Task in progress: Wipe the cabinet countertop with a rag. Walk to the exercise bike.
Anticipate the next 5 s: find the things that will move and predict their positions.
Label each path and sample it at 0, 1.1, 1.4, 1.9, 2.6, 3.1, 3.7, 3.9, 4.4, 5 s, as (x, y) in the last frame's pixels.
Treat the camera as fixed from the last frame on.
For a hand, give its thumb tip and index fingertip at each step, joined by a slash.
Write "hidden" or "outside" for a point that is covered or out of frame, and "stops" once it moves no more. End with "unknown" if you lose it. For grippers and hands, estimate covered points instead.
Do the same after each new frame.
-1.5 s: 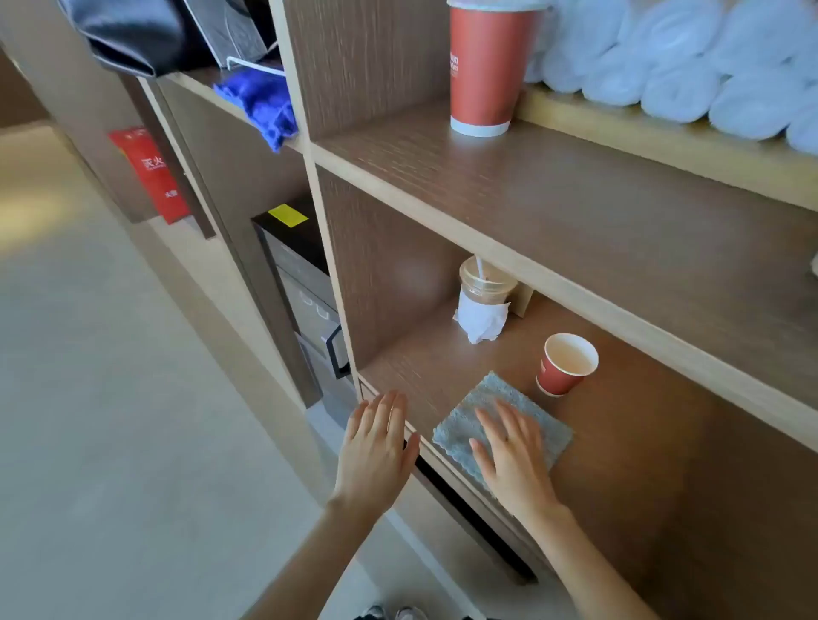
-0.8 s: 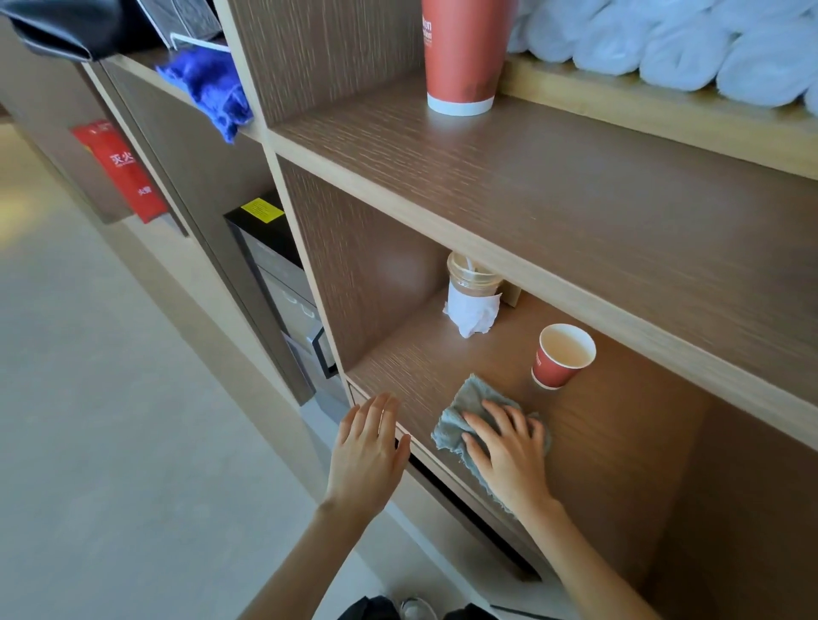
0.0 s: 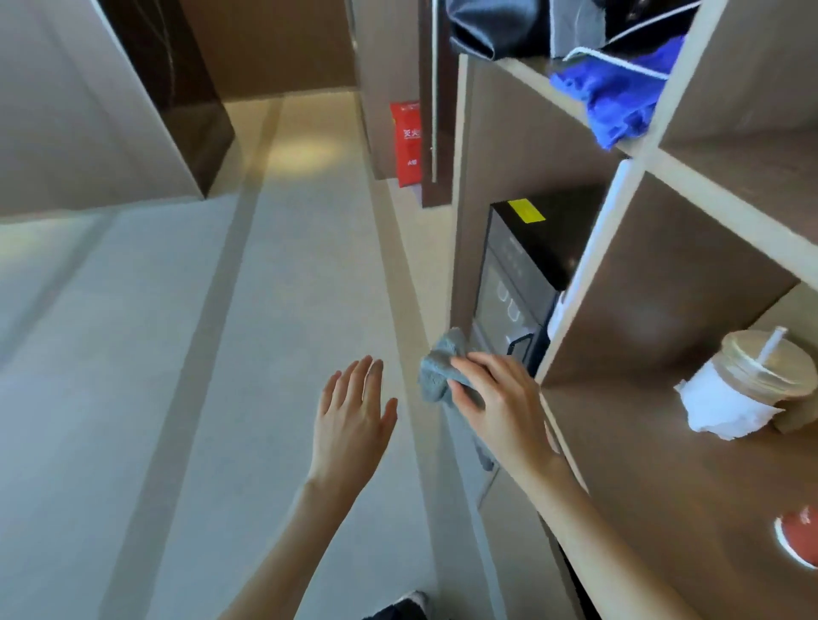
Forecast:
gray-green cleaning rag: (445, 371) outside outside outside outside outside outside outside outside outside
left hand: (388, 404)/(372, 369) outside outside outside outside outside outside outside outside outside
right hand: (459, 376)/(460, 359) outside outside outside outside outside outside outside outside outside

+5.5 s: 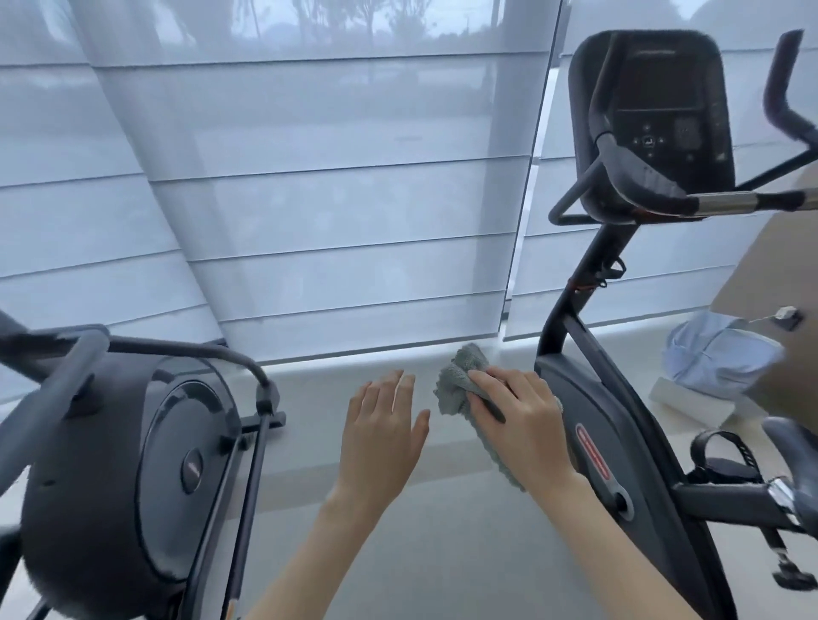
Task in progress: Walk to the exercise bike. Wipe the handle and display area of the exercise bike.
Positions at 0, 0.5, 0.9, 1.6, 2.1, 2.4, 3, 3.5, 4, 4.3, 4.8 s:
gray-green cleaning rag: (467, 387) (451, 262) (462, 194) (502, 152) (550, 122) (575, 59) (623, 53) (624, 53) (627, 54) (608, 64) (601, 65)
left hand: (418, 418)/(403, 382) (421, 281)/(414, 259) (439, 208)/(433, 192) (487, 152)/(491, 145) (549, 117)/(561, 105) (575, 104)/(587, 84) (575, 106)/(589, 93) (573, 106)/(589, 98) stops
right hand: (476, 389)/(478, 374) (456, 259)/(459, 255) (467, 195)/(469, 188) (504, 152)/(510, 149) (551, 121)/(558, 114) (576, 54)/(581, 46) (623, 37)/(638, 32) (623, 45)/(636, 33) (627, 44)/(642, 29) (602, 74)/(618, 44) (599, 72)/(611, 39)

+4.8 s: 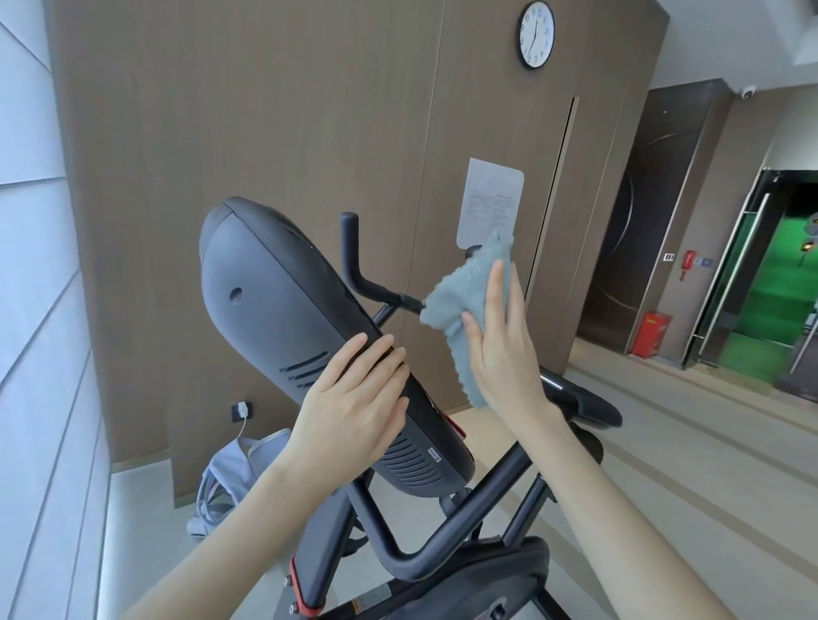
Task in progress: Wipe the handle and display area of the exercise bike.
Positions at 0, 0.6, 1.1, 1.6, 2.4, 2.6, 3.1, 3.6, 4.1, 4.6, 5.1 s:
gray-green cleaning rag: (468, 302) (466, 312) (481, 338) (481, 376) (470, 341) (476, 356) (466, 286) (483, 364) (460, 302) (508, 376) (467, 288)
right hand: (460, 312)/(493, 259) (455, 317)/(464, 287) (461, 348)/(464, 325) (468, 384)/(472, 361) (471, 349)/(503, 299) (480, 363)/(508, 319) (473, 279)/(501, 228) (487, 379)/(505, 331) (451, 309)/(455, 288) (515, 379)/(510, 346) (473, 283)/(503, 233)

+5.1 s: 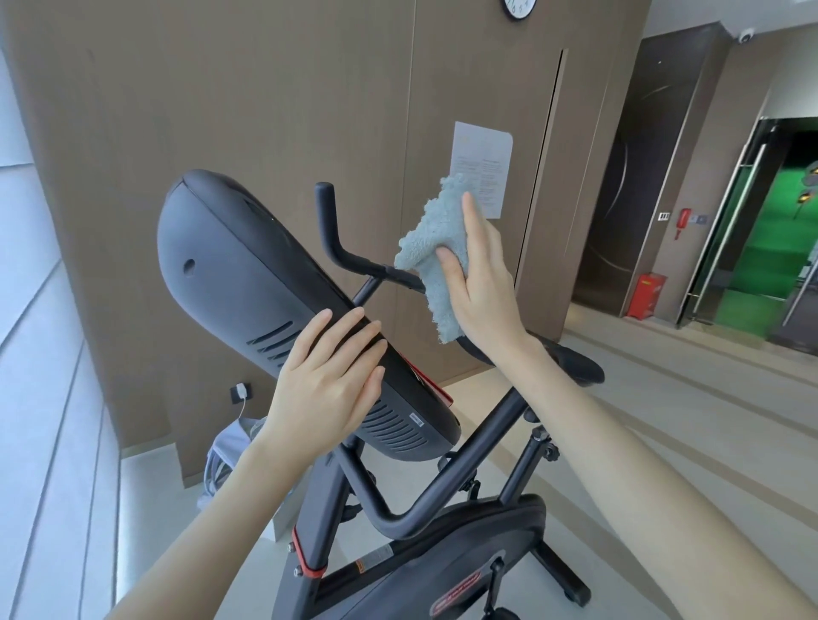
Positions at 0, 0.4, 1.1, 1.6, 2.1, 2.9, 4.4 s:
gray-green cleaning rag: (436, 249) (465, 340) (462, 304) (536, 294) (488, 336) (462, 274) (522, 363)
left hand: (372, 355)/(374, 336) (377, 357)/(375, 343) (421, 302)/(409, 274) (473, 300)/(454, 256) (478, 303)/(460, 254) (449, 297)/(430, 238) (488, 333)/(477, 291)
right hand: (442, 244)/(470, 190) (474, 348)/(486, 302) (465, 309)/(486, 248) (545, 286)/(535, 254) (499, 325)/(472, 296) (470, 264)/(448, 232) (528, 365)/(503, 327)

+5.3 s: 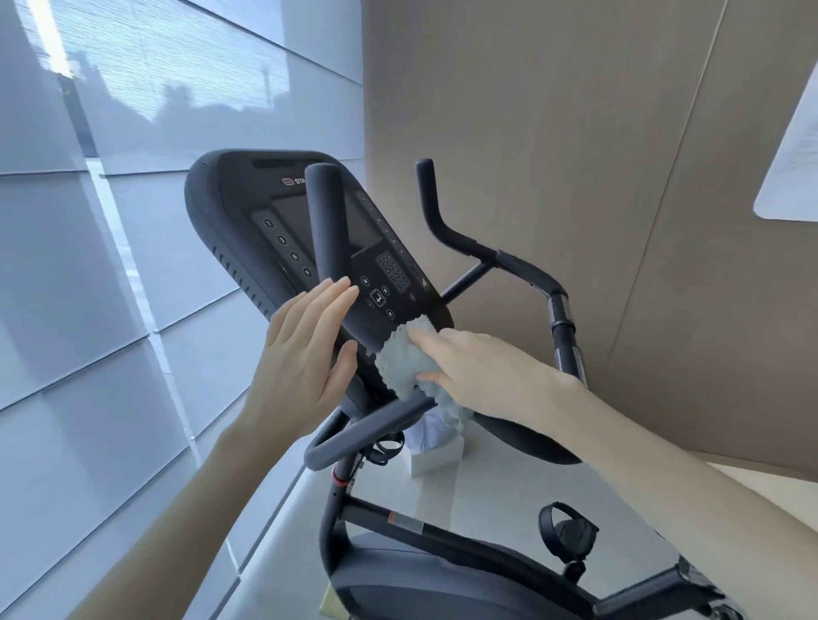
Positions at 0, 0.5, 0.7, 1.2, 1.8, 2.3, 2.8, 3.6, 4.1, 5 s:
gray-green cleaning rag: (410, 362) (357, 332) (375, 343) (387, 284) (404, 360) (448, 370) (553, 432) (496, 394) (585, 371) (536, 399)
left hand: (343, 339)/(350, 291) (317, 324)/(321, 272) (318, 334)/(325, 285) (323, 332)/(330, 283) (330, 351)/(339, 310) (401, 399)/(402, 371) (404, 391)/(405, 363) (425, 397)/(419, 364) (423, 384)/(420, 360) (414, 390)/(411, 350)
right hand: (418, 368)/(410, 335) (354, 361)/(341, 295) (377, 372)/(367, 306) (381, 281)/(382, 231) (403, 355)/(398, 312) (444, 358)/(439, 350) (560, 444)/(530, 394) (502, 395)/(477, 355) (591, 354)/(556, 347) (546, 401)/(521, 376)

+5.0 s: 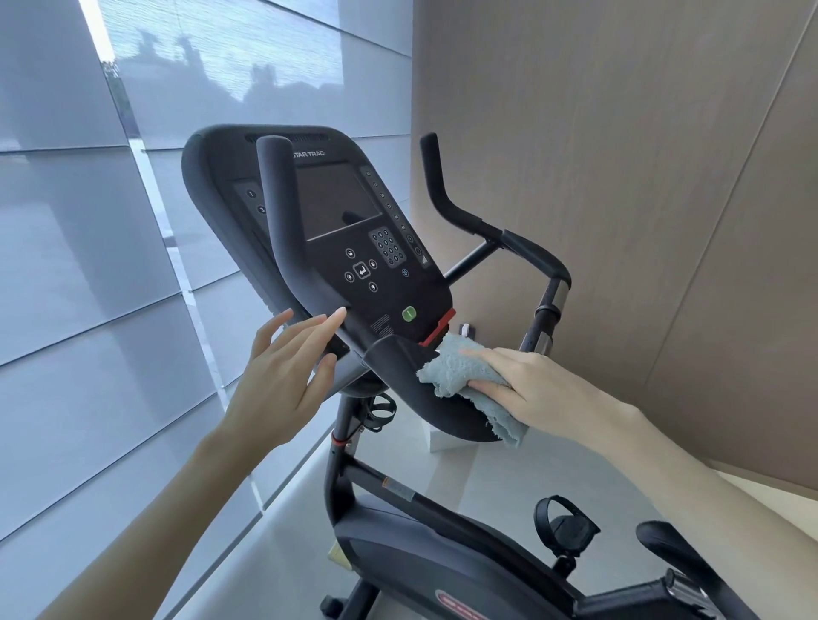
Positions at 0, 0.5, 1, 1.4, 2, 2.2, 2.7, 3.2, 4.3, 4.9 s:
gray-green cleaning rag: (464, 376) (371, 358) (411, 387) (500, 415) (390, 353) (414, 359) (473, 380) (481, 398) (468, 424) (482, 371)
left hand: (326, 351)/(340, 316) (316, 356)/(330, 313) (341, 366)/(354, 325) (358, 382)/(369, 345) (337, 374)/(333, 327) (339, 374)/(340, 329) (360, 380)/(365, 337) (353, 386)/(361, 342) (376, 396)/(383, 349) (462, 423)/(442, 368)
right hand: (470, 378)/(456, 352) (354, 381)/(359, 321) (431, 410)/(401, 403) (543, 440)/(493, 419) (380, 344)/(368, 324) (408, 348)/(401, 335) (475, 392)/(471, 364) (475, 416)/(486, 388) (482, 438)/(452, 434) (487, 395)/(465, 353)

